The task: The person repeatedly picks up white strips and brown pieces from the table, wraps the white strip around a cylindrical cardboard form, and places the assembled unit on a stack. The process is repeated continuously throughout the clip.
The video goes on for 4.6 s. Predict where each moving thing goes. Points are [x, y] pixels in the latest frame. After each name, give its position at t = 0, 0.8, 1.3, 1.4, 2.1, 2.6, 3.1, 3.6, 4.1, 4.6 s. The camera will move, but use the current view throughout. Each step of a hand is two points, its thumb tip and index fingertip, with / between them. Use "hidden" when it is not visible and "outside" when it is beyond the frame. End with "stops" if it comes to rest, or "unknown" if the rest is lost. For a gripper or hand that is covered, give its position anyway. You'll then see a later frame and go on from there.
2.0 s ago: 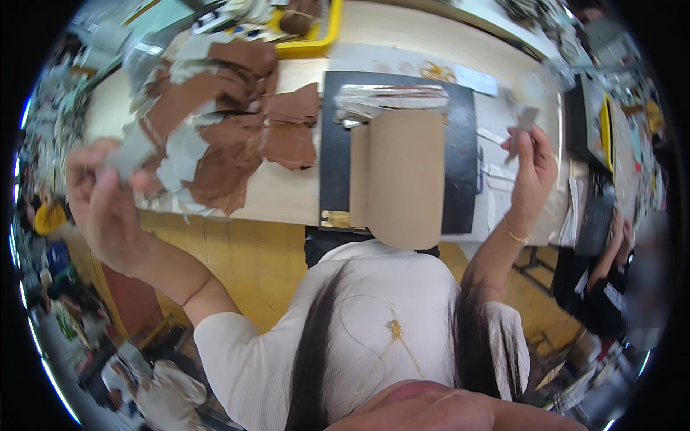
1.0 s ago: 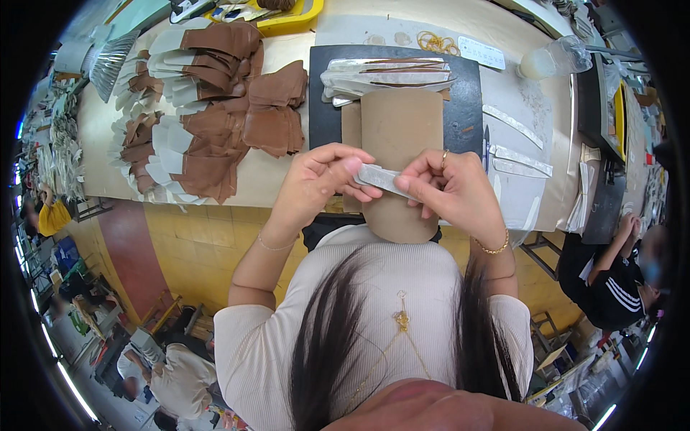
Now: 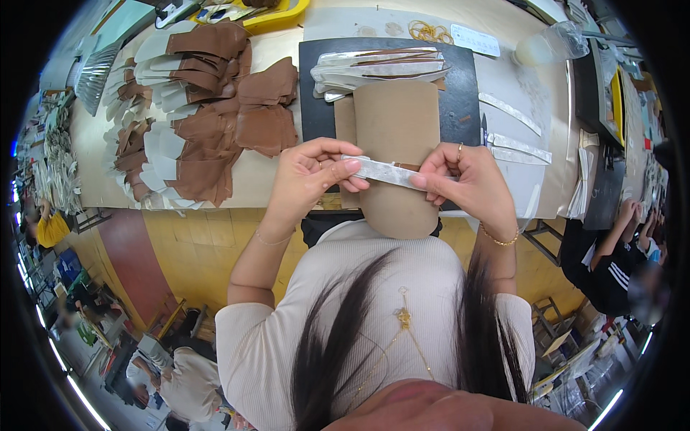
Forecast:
brown leather strip with grey tip: [405, 167] [402, 169] [396, 168] [398, 173] [384, 174] [381, 175] [385, 166] [389, 155] [394, 151] [408, 54]
white strip: [395, 175] [398, 175] [401, 178] [400, 180] [390, 183] [385, 184] [417, 148] [388, 162] [396, 159] [403, 66]
left hand: [354, 163]/[358, 150] [356, 158]/[350, 143] [328, 158]/[319, 139] [329, 157]/[320, 139] [338, 159]/[328, 142] [335, 157]/[328, 140] [326, 160]/[324, 145] [334, 159]/[333, 149] [330, 154]/[327, 143] [309, 75]/[306, 65]
right hand: [415, 178]/[424, 180] [414, 174]/[440, 182] [446, 186]/[457, 189] [443, 180]/[450, 186] [430, 174]/[432, 182] [429, 172]/[434, 173] [363, 225]/[366, 163] [422, 208]/[426, 135] [505, 139]/[470, 113] [484, 63]/[494, 34]

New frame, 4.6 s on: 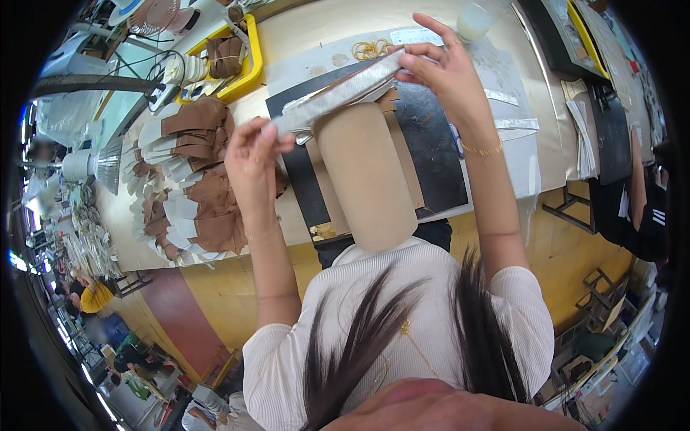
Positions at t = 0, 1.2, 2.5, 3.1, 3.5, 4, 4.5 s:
brown leather strip with grey tip: hidden hidden hidden [107, 212] [364, 215] [372, 163] [364, 188]
white strip: [499, 97] hidden [482, 97] [453, 79] [473, 82] [364, 176] [351, 182]
left hand: [268, 130]/[266, 122] [139, 207]/[140, 205] [148, 162]/[141, 151] [93, 245]/[89, 236] [299, 188]/[285, 174] [326, 185]/[330, 170] [326, 189]/[331, 174]
right hand: [407, 60]/[414, 27] [486, 82]/[487, 78] [494, 106]/[494, 104] [468, 94]/[465, 82] [486, 96]/[481, 86] [382, 166]/[387, 162] [356, 173]/[368, 171]

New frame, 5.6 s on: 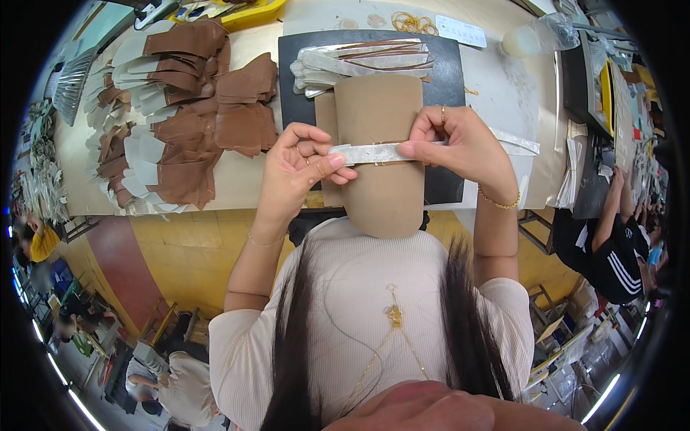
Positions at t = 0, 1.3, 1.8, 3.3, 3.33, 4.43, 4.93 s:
brown leather strip with grey tip: [390, 163] [371, 149] [366, 148] [387, 156] [400, 137] hidden hidden
white strip: [384, 153] [376, 157] [369, 157] [391, 145] [395, 145] hidden hidden
left hand: [338, 155]/[326, 136] [317, 150]/[305, 130] [314, 151]/[306, 130] [305, 153]/[308, 139] [305, 152]/[307, 138] [257, 85]/[247, 67] [210, 109]/[202, 91]
right hand: [403, 148]/[419, 152] [415, 151]/[424, 160] [411, 151]/[412, 156] [510, 160]/[481, 118] [518, 163]/[490, 117] [501, 143]/[502, 132] [498, 142]/[499, 134]

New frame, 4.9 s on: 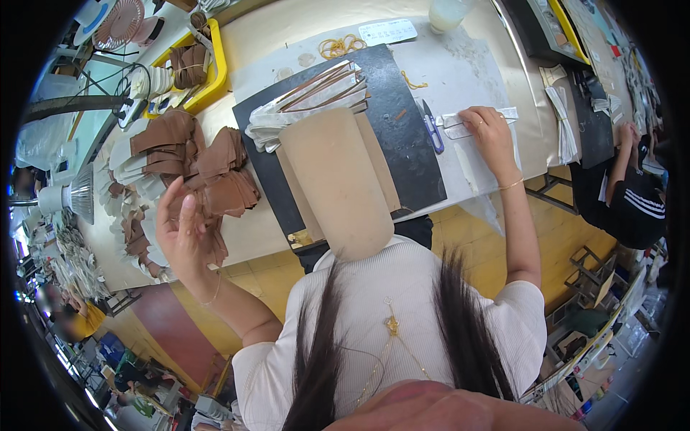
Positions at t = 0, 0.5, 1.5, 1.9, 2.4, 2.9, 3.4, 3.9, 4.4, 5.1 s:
white strip: [474, 116] [438, 85] [337, 145] [272, 192] [267, 193] [218, 239] [207, 246] [416, 139] [313, 216] [281, 224]
white strip: hidden [438, 84] [562, 97] [536, 97] [503, 98] [471, 101] stops
brown leather strip with grey tip: hidden hidden hidden hidden hidden hidden [100, 203] [331, 270] [349, 183] [333, 210]
left hand: [189, 192]/[180, 179] [357, 98]/[355, 81] [302, 137]/[301, 150] [301, 159]/[299, 169] [126, 225]/[129, 221] [115, 203]/[114, 205] [87, 219]/[85, 214] [234, 261]/[229, 239] [286, 203]/[306, 196] [308, 217]/[309, 195]
right hand: [469, 124]/[466, 116] [453, 92]/[447, 82] [600, 108]/[598, 104] [400, 121]/[407, 78] [353, 143]/[334, 135] [301, 198]/[283, 195] [292, 203]/[273, 198] [457, 122]/[446, 106] [365, 187]/[371, 182] [331, 193]/[340, 187]

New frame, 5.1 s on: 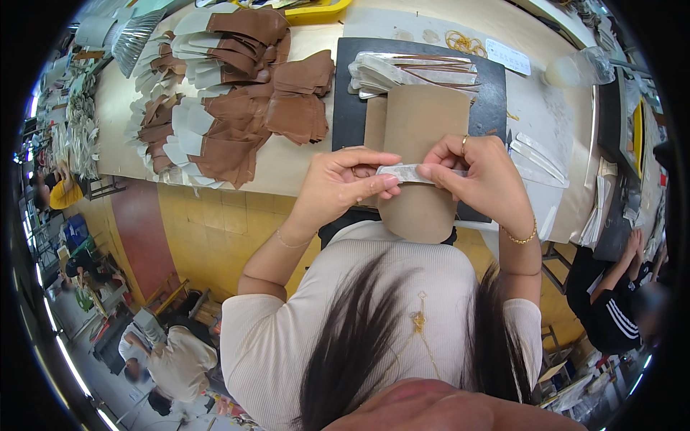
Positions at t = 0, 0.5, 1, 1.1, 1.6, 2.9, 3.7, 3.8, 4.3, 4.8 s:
white strip: [410, 172] [423, 172] [425, 173] [424, 172] [427, 174] [421, 174] [409, 183] stops
brown leather strip with grey tip: [415, 184] [429, 183] [431, 164] [428, 184] [425, 187] [404, 185] [408, 174] [412, 175] stops
left hand: [389, 179]/[395, 158] [383, 173]/[388, 156] [383, 169]/[384, 155] [383, 169]/[381, 154] [378, 169]/[372, 151] [342, 163]/[343, 143] [329, 186]/[334, 143] [333, 185]/[337, 143] [340, 185]/[337, 142] [349, 181]/[344, 143]
right hand: [426, 167]/[433, 166] [444, 171]/[452, 166] [443, 168]/[457, 161] [441, 171]/[461, 159] [455, 172]/[475, 157] [474, 182]/[476, 176] [471, 173]/[476, 187] [471, 175]/[480, 188] [465, 181]/[479, 189] [461, 178]/[473, 183]

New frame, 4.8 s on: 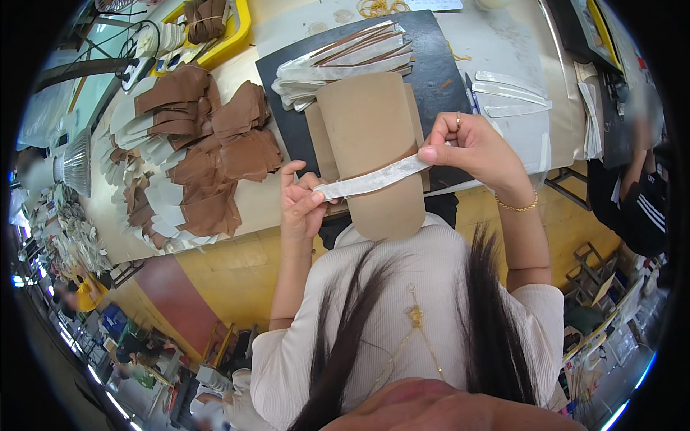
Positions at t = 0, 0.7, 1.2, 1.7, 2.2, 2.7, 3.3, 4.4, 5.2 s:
white strip: [375, 180] [372, 180] [367, 180] [368, 176] [397, 139] [375, 158] [392, 144] [345, 65] hidden
brown leather strip with grey tip: [379, 168] [372, 190] [363, 172] [367, 166] [392, 133] [376, 148] [396, 155] hidden hidden
left hand: [320, 195]/[302, 160] [320, 188]/[307, 159] [310, 176]/[295, 146] [320, 174]/[311, 147] [321, 174]/[319, 161] [325, 172]/[323, 160] [306, 170]/[302, 159] [247, 117]/[228, 100] [104, 157]/[100, 159]
right hand: [422, 152]/[438, 152] [411, 151]/[417, 152] [417, 156]/[413, 159] [410, 144]/[418, 151] [356, 240]/[333, 183] [426, 169]/[418, 116] [516, 118]/[479, 85] [507, 86]/[505, 74] [532, 81]/[532, 76]

